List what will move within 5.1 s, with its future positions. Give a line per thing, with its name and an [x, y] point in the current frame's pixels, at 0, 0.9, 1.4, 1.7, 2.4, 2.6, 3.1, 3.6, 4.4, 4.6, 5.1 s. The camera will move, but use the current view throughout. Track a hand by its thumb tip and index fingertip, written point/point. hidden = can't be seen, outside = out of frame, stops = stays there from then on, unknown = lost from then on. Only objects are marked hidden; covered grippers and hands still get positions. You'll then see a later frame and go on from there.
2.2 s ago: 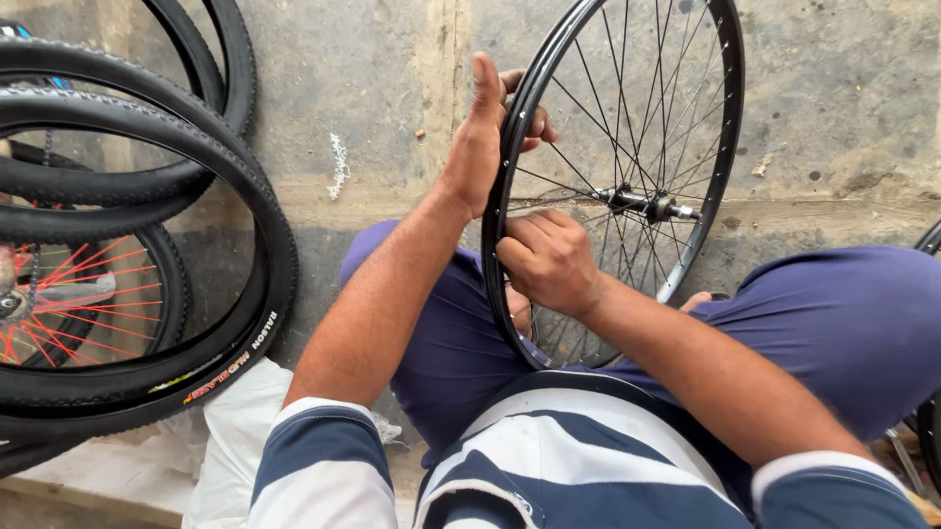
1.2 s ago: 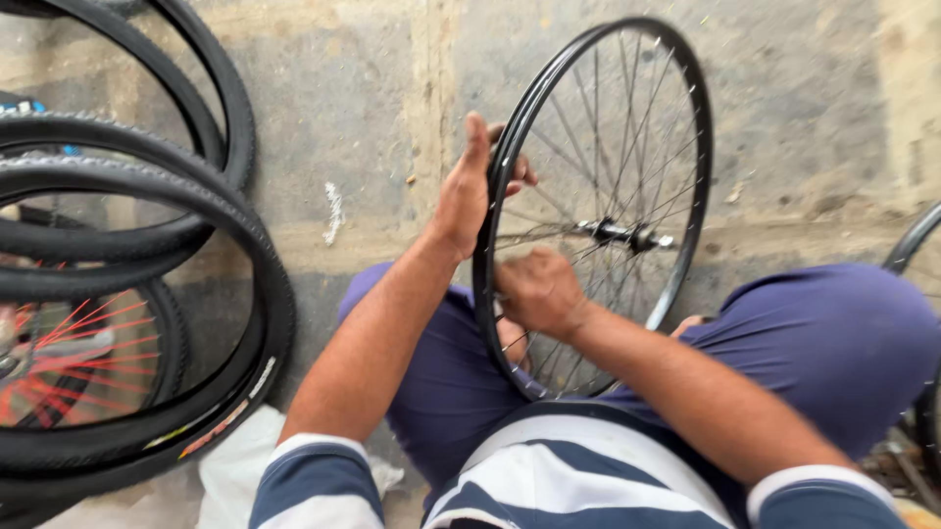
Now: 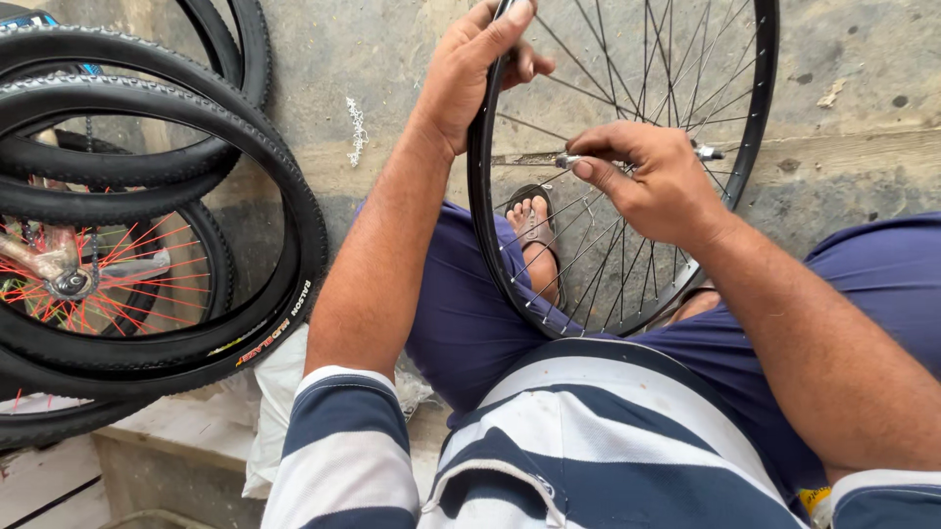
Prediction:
black spoked bicycle wheel: [632, 144] [645, 139] [653, 136] [650, 137] [644, 138] [644, 137] [638, 137] [641, 149] [612, 135] [617, 140] [635, 146]
round metal spoke wrench: [568, 162] [509, 199] [516, 199] [509, 197] [520, 201] [524, 203] [527, 211] [523, 220] [577, 205] [589, 201] [543, 206]
left hand: [517, 12]/[533, 11] outside/[533, 49] outside/[538, 35] outside/[528, 37] outside/[543, 40] outside/[547, 35] outside/[552, 39] [557, 39]/[563, 38] outside/[623, 33] outside/[619, 37] [485, 0]/[573, 63]
right hand: [577, 169]/[573, 149] [509, 192]/[504, 187] [508, 219]/[505, 191] [512, 215]/[516, 177] [524, 224]/[524, 190] [523, 210]/[512, 178] [525, 226]/[531, 201] [516, 242]/[506, 207] [570, 198]/[565, 163] [575, 221]/[548, 185] [532, 220]/[532, 195]

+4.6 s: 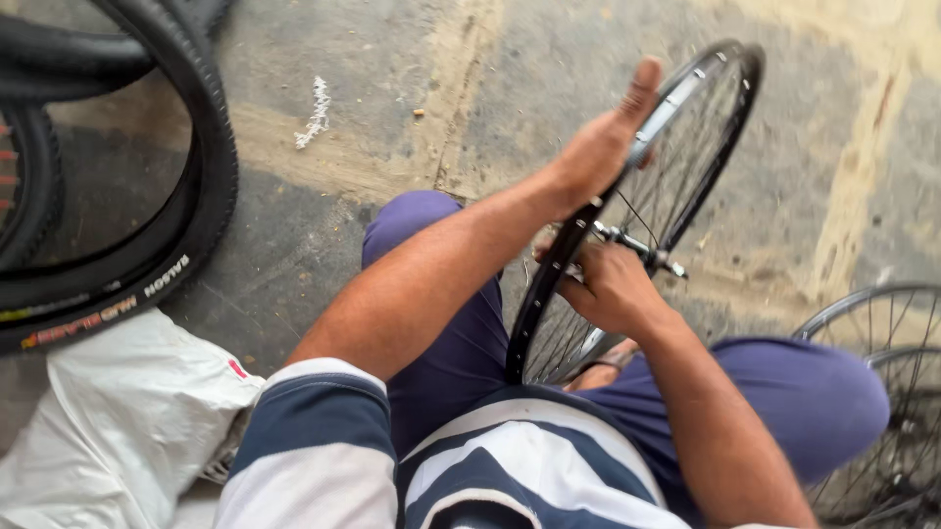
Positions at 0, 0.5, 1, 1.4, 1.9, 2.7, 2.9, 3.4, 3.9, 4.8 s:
round metal spoke wrench: [573, 270] [544, 263] [545, 269] [518, 264] [521, 273] [565, 257] [562, 237] [524, 231] [532, 230] [514, 255]
left hand: [641, 80]/[650, 158] [594, 88]/[608, 159] [592, 87]/[607, 156] [586, 81]/[599, 151] [576, 88]/[591, 151] [578, 75]/[587, 110] [558, 71]/[576, 120] [561, 58]/[594, 123] [570, 62]/[595, 123] [573, 131]/[556, 155]
right hand: [555, 283]/[542, 245] [532, 272]/[536, 251] [540, 288]/[522, 253] [511, 292]/[516, 272] [524, 287]/[512, 259] [563, 281]/[567, 260] [554, 260]/[565, 239] [527, 249]/[512, 211] [526, 245]/[529, 213] [514, 262]/[522, 241]

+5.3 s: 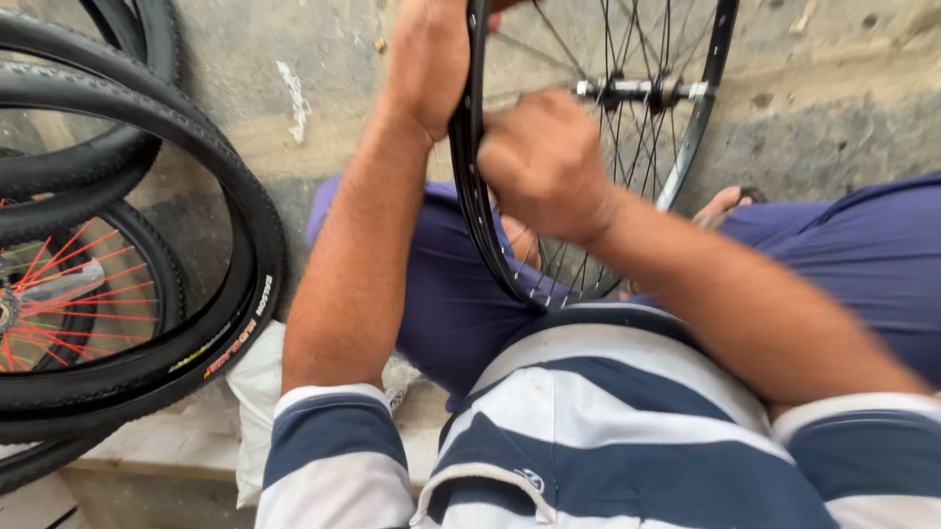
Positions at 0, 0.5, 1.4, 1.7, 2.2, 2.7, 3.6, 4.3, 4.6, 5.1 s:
black spoked bicycle wheel: [620, 88] [622, 70] [584, 53] [595, 50] [602, 69] [604, 72] [609, 79] [614, 65] stops
round metal spoke wrench: [496, 157] [499, 147] [547, 145] [571, 130] [518, 136] [558, 122] [537, 157] [512, 97] [464, 91] [483, 82]
left hand: outside outside outside outside outside outside [455, 11]/outside [429, 25]/outside [442, 23]/outside [452, 24]/outside
right hand: [492, 158]/[497, 148] [481, 179]/[466, 138] [512, 123]/[537, 127] [578, 140]/[561, 108] [522, 171]/[515, 113] [549, 155]/[566, 113] [540, 188]/[544, 159] [508, 134]/[516, 102] [468, 90]/[462, 81] [466, 98]/[479, 92]

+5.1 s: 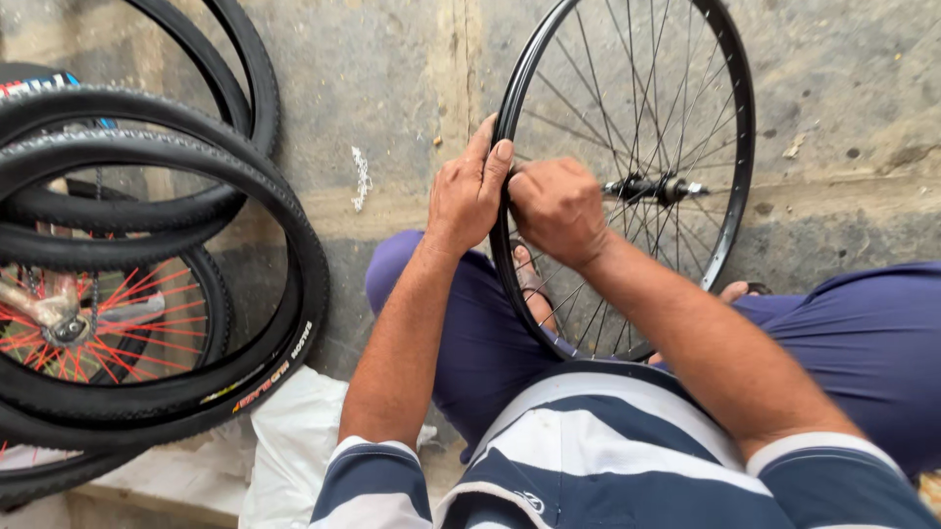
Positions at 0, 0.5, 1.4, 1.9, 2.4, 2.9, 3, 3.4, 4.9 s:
black spoked bicycle wheel: [635, 182] [620, 181] [610, 171] [625, 183] [620, 184] [621, 177] [623, 177] [625, 183] [618, 185]
round metal spoke wrench: [525, 187] [545, 182] [521, 213] [519, 212] [516, 218] [514, 225] [513, 221] [521, 229] [499, 204]
left hand: [505, 147]/[493, 116] [507, 147]/[481, 94] [518, 137]/[494, 92] [517, 135]/[494, 93] [509, 129]/[487, 88] [512, 142]/[490, 103] [511, 141]/[491, 102] [512, 141]/[491, 105] [492, 148]/[475, 109]
right hand: [510, 199]/[522, 195] [542, 191]/[541, 175] [528, 229]/[504, 208] [527, 242]/[524, 214] [502, 229]/[508, 205] [516, 251]/[512, 226] [516, 240]/[510, 216] [515, 234]/[516, 213] [497, 215]/[488, 209]

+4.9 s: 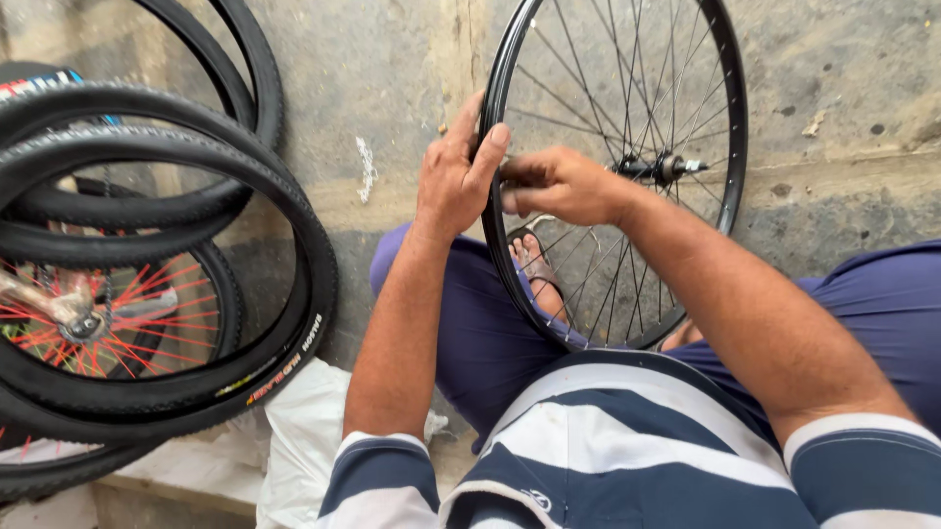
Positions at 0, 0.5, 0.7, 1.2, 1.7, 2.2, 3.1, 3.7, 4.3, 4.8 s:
round metal spoke wrench: [509, 188] [518, 193] [517, 197] [516, 205] [519, 203] [522, 202] [500, 194] [508, 190] [508, 198] [519, 204]
right hand: [506, 199]/[497, 193] [529, 206]/[519, 176] [513, 221]/[505, 187] [511, 212]/[515, 190] [512, 214]/[522, 201] [508, 231]/[503, 195] [503, 190]/[498, 185] [510, 205]/[490, 178] [501, 204]/[513, 181] [514, 213]/[517, 196]

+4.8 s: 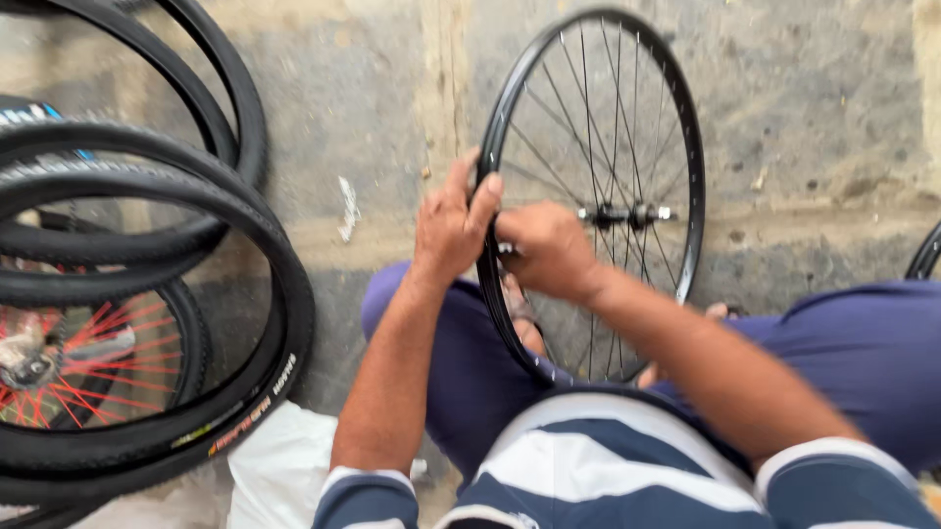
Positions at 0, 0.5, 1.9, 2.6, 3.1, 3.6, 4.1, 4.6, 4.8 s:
round metal spoke wrench: [506, 248] [503, 250] [536, 198] [512, 234] [496, 258] [504, 255] [501, 254] [519, 264] [525, 247]
left hand: [496, 181]/[477, 150] [499, 182]/[479, 152] [493, 177]/[465, 134] [478, 165]/[464, 144] [490, 166]/[477, 144] [493, 166]/[480, 145] [494, 166]/[482, 145] [496, 227]/[475, 187] [498, 258]/[461, 217]
right hand: [501, 257]/[504, 241] [496, 250]/[506, 232] [539, 204]/[533, 188] [484, 256]/[493, 248] [488, 261]/[492, 238] [488, 281]/[479, 249] [507, 271]/[504, 251] [503, 268]/[506, 240] [521, 256]/[517, 222]

